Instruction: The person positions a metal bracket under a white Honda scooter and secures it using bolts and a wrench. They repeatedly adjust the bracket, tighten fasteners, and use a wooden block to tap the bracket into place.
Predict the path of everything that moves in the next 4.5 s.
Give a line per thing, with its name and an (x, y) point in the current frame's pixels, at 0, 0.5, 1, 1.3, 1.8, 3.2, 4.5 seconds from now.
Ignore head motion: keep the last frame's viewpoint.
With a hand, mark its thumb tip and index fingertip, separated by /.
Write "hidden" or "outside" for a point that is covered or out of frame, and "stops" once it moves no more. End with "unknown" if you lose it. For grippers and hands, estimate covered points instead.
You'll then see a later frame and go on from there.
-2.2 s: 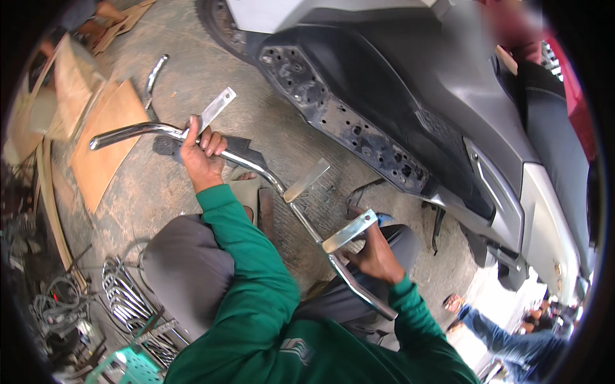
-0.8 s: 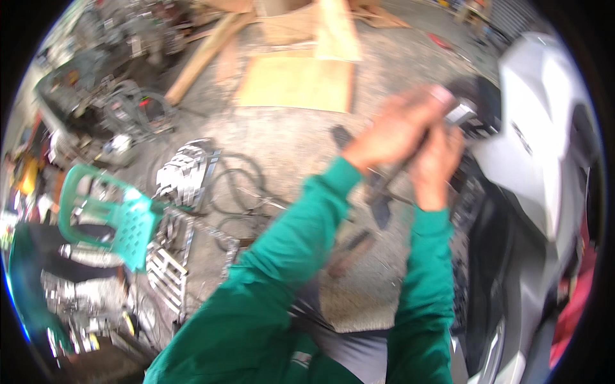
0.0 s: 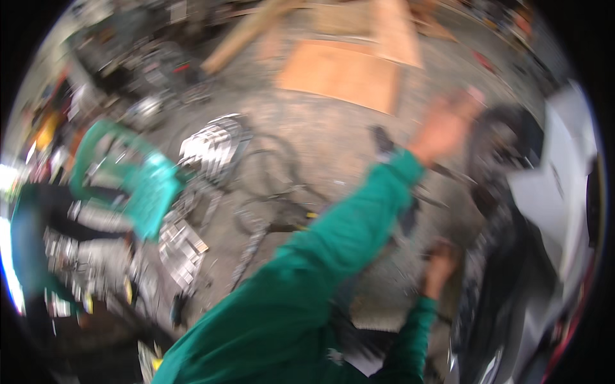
chrome tubular bracket with mounting tabs: (415, 173) (449, 185) (458, 186) (448, 175) (433, 165) (440, 148) (438, 158)
brown wooden block: (372, 255) (372, 256) (376, 255) (442, 253) (483, 226) (502, 208) (467, 219)
left hand: (475, 126)/(476, 100) (499, 130)/(475, 148) (498, 134)/(466, 153) (491, 121)/(462, 139) (472, 100)/(442, 123) (472, 112)/(453, 125) (466, 105)/(453, 118)
right hand: (434, 244)/(434, 242) (351, 269)/(374, 273) (365, 255)/(366, 262) (413, 271)/(428, 268) (441, 242)/(463, 238) (462, 242)/(486, 234) (438, 245)/(453, 243)

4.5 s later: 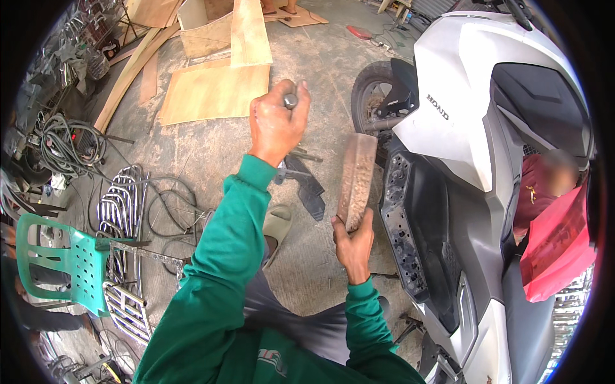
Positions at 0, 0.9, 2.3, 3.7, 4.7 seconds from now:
chrome tubular bracket with mounting tabs: (290, 144) (293, 142) (287, 99) (315, 184) (289, 208)
brown wooden block: (356, 184) (358, 191) hidden (331, 257) (331, 257)
left hand: (303, 84)/(294, 101) (300, 76)/(292, 96) (300, 80)/(292, 95) (253, 79)/(229, 83) (219, 68)/(232, 87)
right hand: (337, 219)/(354, 211) (337, 223)/(355, 213) (314, 248)/(328, 242) (348, 242)/(342, 237) (309, 298)/(299, 294)

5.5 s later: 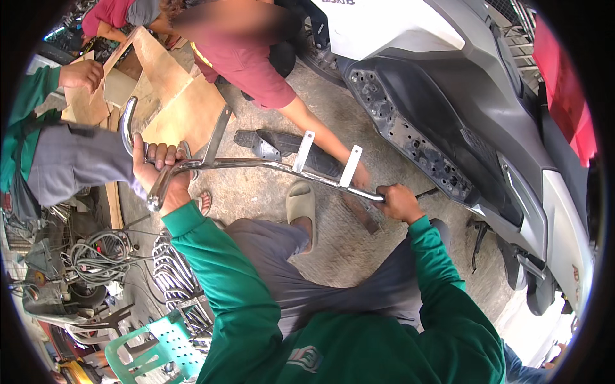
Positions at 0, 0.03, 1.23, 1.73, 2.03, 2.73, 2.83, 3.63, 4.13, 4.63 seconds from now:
chrome tubular bracket with mounting tabs: (264, 164) (264, 163) (277, 143) (282, 140) (290, 138) (280, 127) (268, 124) (234, 148) (221, 157) (216, 142)
brown wooden block: (360, 212) (360, 212) (360, 212) (360, 212) (360, 212) (360, 212) (360, 212) (356, 207) (349, 204) (369, 194)
left hand: (135, 136)/(149, 159) (136, 135)/(150, 159) (132, 128)/(151, 154) (139, 119)/(159, 143) (149, 107)/(168, 134) (128, 125)/(158, 98) (114, 143)/(147, 100) (134, 169)/(147, 170) (125, 178)/(137, 187) (127, 185)/(139, 187)
right hand: (377, 205)/(382, 199) (377, 203)/(383, 198) (381, 199)/(388, 193) (382, 202)/(389, 197) (380, 205)/(390, 201) (363, 211)/(375, 210) (354, 214)/(365, 211) (356, 214)/(361, 207) (353, 225)/(365, 208) (355, 230)/(355, 216)

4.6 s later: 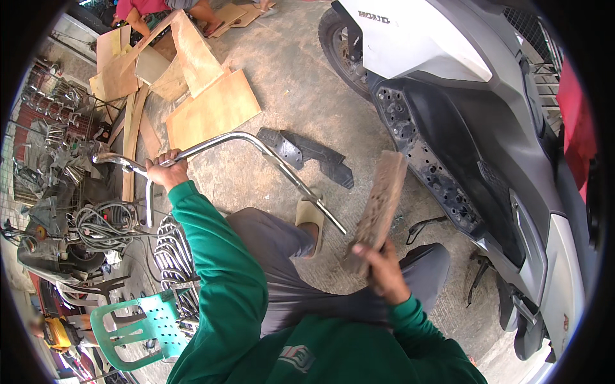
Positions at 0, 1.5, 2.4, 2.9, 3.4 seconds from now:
chrome tubular bracket with mounting tabs: (238, 135) (247, 125) (247, 142) (249, 134) (253, 129)
brown wooden block: (378, 211) (440, 211) (351, 236) (343, 215) (390, 226)
left hand: (145, 162)/(157, 165) (147, 149)/(158, 159) (145, 139)/(155, 154) (147, 138)/(156, 153) (155, 138)/(161, 149)
right hand: (358, 243)/(360, 230) (413, 239)/(417, 224) (344, 264)/(348, 254) (338, 241)/(342, 229) (384, 247)/(398, 241)

